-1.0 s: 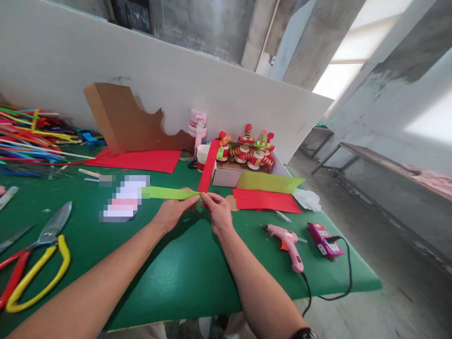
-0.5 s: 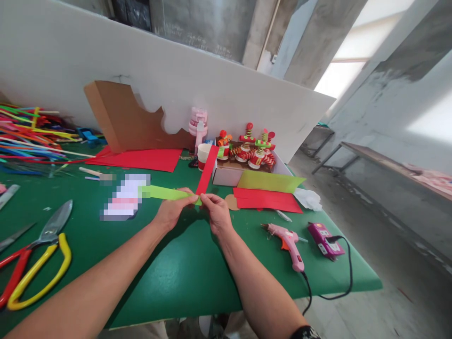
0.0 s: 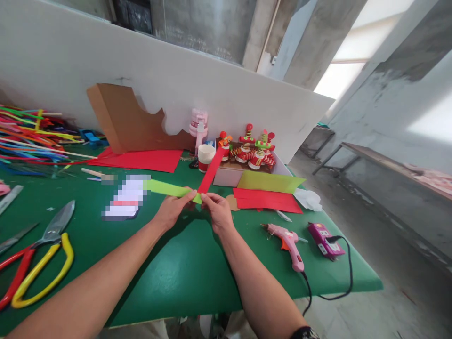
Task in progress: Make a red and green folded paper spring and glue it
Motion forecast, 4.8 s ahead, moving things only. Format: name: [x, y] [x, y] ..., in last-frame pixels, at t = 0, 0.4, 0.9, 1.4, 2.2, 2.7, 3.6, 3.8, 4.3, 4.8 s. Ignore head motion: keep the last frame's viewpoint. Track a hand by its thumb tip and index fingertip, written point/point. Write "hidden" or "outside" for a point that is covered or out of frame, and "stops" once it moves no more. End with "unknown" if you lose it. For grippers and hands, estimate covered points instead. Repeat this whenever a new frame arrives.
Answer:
left hand: [199, 191]/[195, 198] [202, 198]/[198, 204] [204, 197]/[201, 198] [202, 198]/[199, 200] [197, 198]/[192, 200] [200, 200]/[195, 201] [204, 202]/[203, 198] [201, 195]/[199, 198] [198, 191]/[194, 196] [199, 191]/[193, 194]
right hand: [200, 193]/[202, 197] [199, 193]/[201, 198] [202, 192]/[204, 198] [211, 188]/[212, 196] [204, 193]/[210, 198] [198, 197]/[201, 200] [209, 189]/[206, 191] [204, 190]/[202, 193] [201, 193]/[203, 196] [200, 193]/[202, 196]

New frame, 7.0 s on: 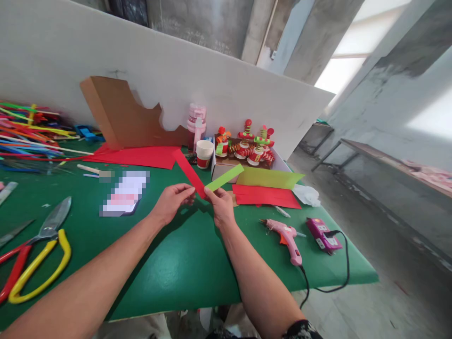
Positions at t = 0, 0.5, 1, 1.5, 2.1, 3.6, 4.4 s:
red and green folded paper strips: [203, 192] [200, 192] [195, 192] [197, 190] [196, 195] [194, 188] [194, 193]
right hand: [203, 187]/[206, 190] [205, 186]/[208, 195] [232, 177]/[233, 181] [204, 184]/[205, 190] [194, 193]/[196, 195] [201, 192]/[205, 193] [196, 190]/[198, 192]

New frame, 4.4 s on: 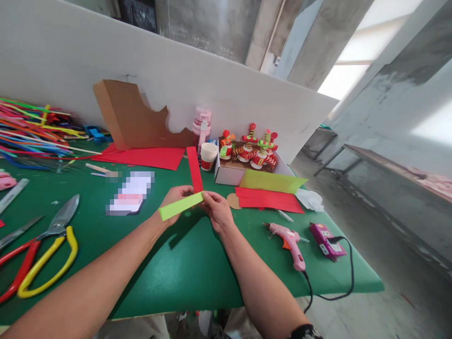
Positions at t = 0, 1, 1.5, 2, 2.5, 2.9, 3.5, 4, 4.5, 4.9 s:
red and green folded paper strips: [199, 195] [206, 190] [204, 191] [203, 193] [203, 194] [205, 196] [201, 195] [212, 192] [202, 196] [210, 193]
left hand: [202, 198]/[201, 195] [205, 194]/[199, 195] [203, 194]/[200, 196] [207, 197]/[200, 199] [208, 198]/[200, 200] [209, 199]/[203, 202] [202, 189]/[195, 194] [168, 166]/[164, 169] [194, 183]/[192, 183] [166, 164]/[163, 167]
right hand: [201, 192]/[202, 193] [209, 187]/[207, 190] [201, 191]/[204, 195] [204, 190]/[206, 193] [203, 191]/[205, 198] [203, 190]/[204, 196] [200, 194]/[204, 199] [209, 190]/[214, 196] [200, 194]/[204, 199] [206, 191]/[212, 196]

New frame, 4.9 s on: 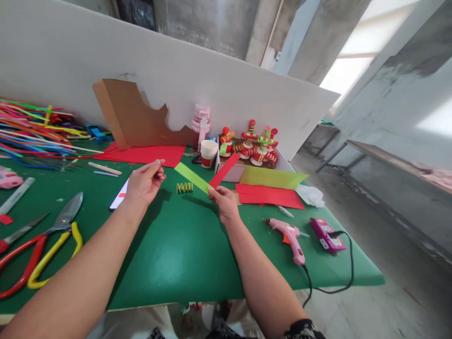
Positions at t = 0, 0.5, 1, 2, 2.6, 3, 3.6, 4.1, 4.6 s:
red and green folded paper strips: [210, 189] [204, 187] [203, 188] [200, 191] [199, 190] [199, 190] [203, 186] [202, 189] [200, 190]
left hand: [166, 161]/[163, 164] [206, 190]/[200, 193] [207, 190]/[200, 191] [204, 193]/[195, 196] [200, 194]/[198, 193] [200, 193]/[196, 193] [203, 186]/[198, 190] [203, 189]/[199, 192] [202, 186]/[195, 191]
right hand: [206, 187]/[212, 192] [202, 187]/[205, 191] [205, 186]/[207, 192] [201, 190]/[205, 192] [202, 186]/[200, 190] [201, 187]/[198, 189] [205, 184]/[204, 186] [202, 187]/[203, 191] [198, 189]/[201, 196]

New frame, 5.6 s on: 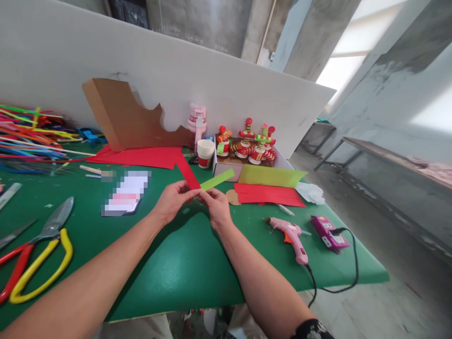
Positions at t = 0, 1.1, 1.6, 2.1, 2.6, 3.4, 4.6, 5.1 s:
red and green folded paper strips: [199, 189] [199, 193] [201, 193] [199, 188] [195, 185] [182, 176] [197, 190] [196, 190]
left hand: [203, 189]/[197, 189] [188, 178]/[185, 181] [161, 160]/[158, 164] [202, 188]/[195, 193] [197, 184]/[191, 186] [185, 176]/[179, 179] [200, 190]/[194, 190] [198, 194]/[193, 191]
right hand: [198, 188]/[202, 195] [198, 191]/[202, 197] [199, 191]/[204, 197] [198, 188]/[202, 192] [198, 188]/[200, 186] [219, 175]/[204, 195] [198, 189]/[200, 195] [199, 187]/[197, 191]

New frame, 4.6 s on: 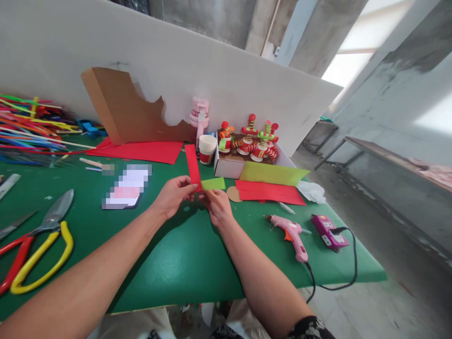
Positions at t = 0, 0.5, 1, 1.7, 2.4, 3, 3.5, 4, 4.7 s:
red and green folded paper strips: [199, 186] [198, 186] [201, 184] [203, 185] [205, 186] [202, 183] [204, 186] [203, 185] [209, 183]
left hand: [202, 186]/[196, 186] [200, 190]/[195, 187] [201, 190]/[199, 186] [204, 183]/[195, 187] [203, 181]/[198, 185] [203, 184]/[199, 184] [210, 189]/[202, 186] [204, 187]/[197, 191] [207, 184]/[201, 194]
right hand: [200, 185]/[201, 191] [201, 183]/[199, 187] [204, 181]/[200, 183] [203, 180]/[201, 184] [205, 179]/[204, 184] [200, 183]/[200, 189] [203, 181]/[204, 186] [205, 180]/[206, 190] [209, 179]/[211, 187]

